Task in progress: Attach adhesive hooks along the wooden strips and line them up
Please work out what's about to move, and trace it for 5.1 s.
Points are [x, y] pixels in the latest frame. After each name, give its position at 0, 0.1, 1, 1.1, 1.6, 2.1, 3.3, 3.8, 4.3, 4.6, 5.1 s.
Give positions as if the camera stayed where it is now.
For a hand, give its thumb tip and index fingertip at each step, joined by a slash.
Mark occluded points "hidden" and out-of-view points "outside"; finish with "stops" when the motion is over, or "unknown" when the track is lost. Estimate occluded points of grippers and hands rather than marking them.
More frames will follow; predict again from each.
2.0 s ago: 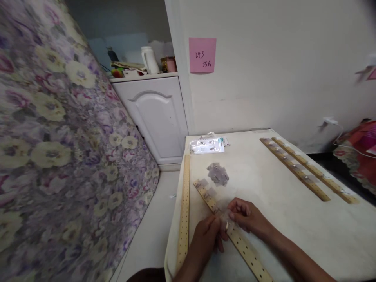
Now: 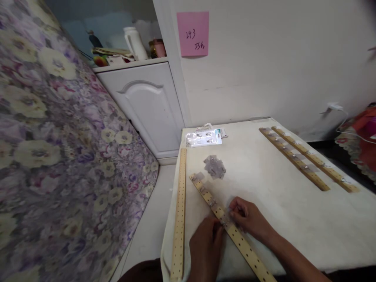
clear adhesive hook: hidden hidden hidden hidden hidden hidden [233, 181] [241, 241] [247, 255] [246, 254] [243, 242]
left hand: [220, 229]/[222, 227] [219, 229]/[222, 227] [215, 234]/[224, 222] [215, 234]/[224, 222] [216, 233]/[224, 222] [216, 231]/[224, 223] [218, 231]/[222, 228] [240, 247]/[245, 261] [244, 253]/[242, 270] [242, 251]/[241, 268] [229, 249]/[232, 257]
right hand: [231, 214]/[233, 214] [230, 214]/[233, 214] [230, 214]/[233, 215] [230, 214]/[233, 215] [231, 214]/[233, 214] [234, 211]/[234, 212] [235, 185]/[236, 189] [245, 252]/[251, 256] [249, 240]/[254, 242] [248, 241]/[253, 244] [247, 234]/[251, 237]

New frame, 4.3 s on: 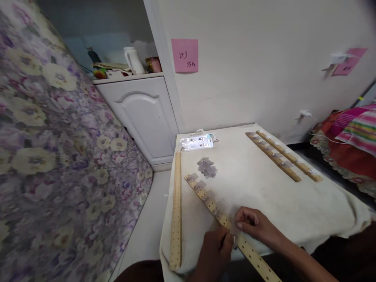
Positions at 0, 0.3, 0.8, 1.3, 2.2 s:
clear adhesive hook: [235, 237] [234, 236] [232, 229] stops
left hand: [232, 235]/[231, 250] [231, 234]/[231, 249] [221, 236]/[224, 242] [219, 251]/[226, 232] [222, 248]/[227, 231]

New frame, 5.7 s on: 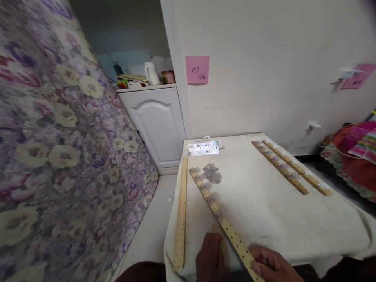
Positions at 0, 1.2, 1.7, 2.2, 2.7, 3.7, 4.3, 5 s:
clear adhesive hook: hidden hidden hidden [224, 180] [230, 219] [228, 234] stops
left hand: [218, 249]/[224, 242] [216, 242]/[221, 239] [214, 230]/[219, 228] unknown

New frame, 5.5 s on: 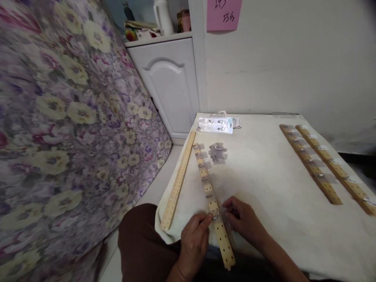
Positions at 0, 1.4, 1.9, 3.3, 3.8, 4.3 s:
clear adhesive hook: hidden hidden hidden [223, 157] [236, 160] [239, 190]
right hand: [229, 214]/[225, 211] [221, 209]/[223, 212] [220, 209]/[223, 211] [224, 158]/[224, 155] [240, 162]/[238, 161] [248, 195]/[247, 190]

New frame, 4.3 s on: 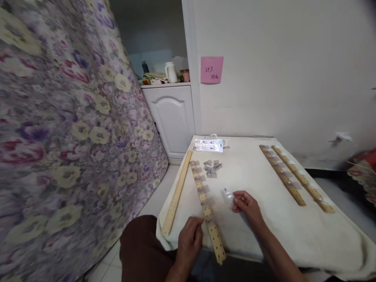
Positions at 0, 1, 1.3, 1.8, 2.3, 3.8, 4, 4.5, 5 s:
clear adhesive hook: [229, 196] [220, 246] [220, 245] stops
left hand: [200, 228]/[205, 226] [212, 243]/[212, 260] [214, 242]/[212, 258] [215, 241]/[212, 256] [215, 242]/[213, 256] [215, 240]/[222, 259] stops
right hand: [235, 199]/[235, 196] [224, 241]/[225, 240] [224, 235]/[224, 237] stops

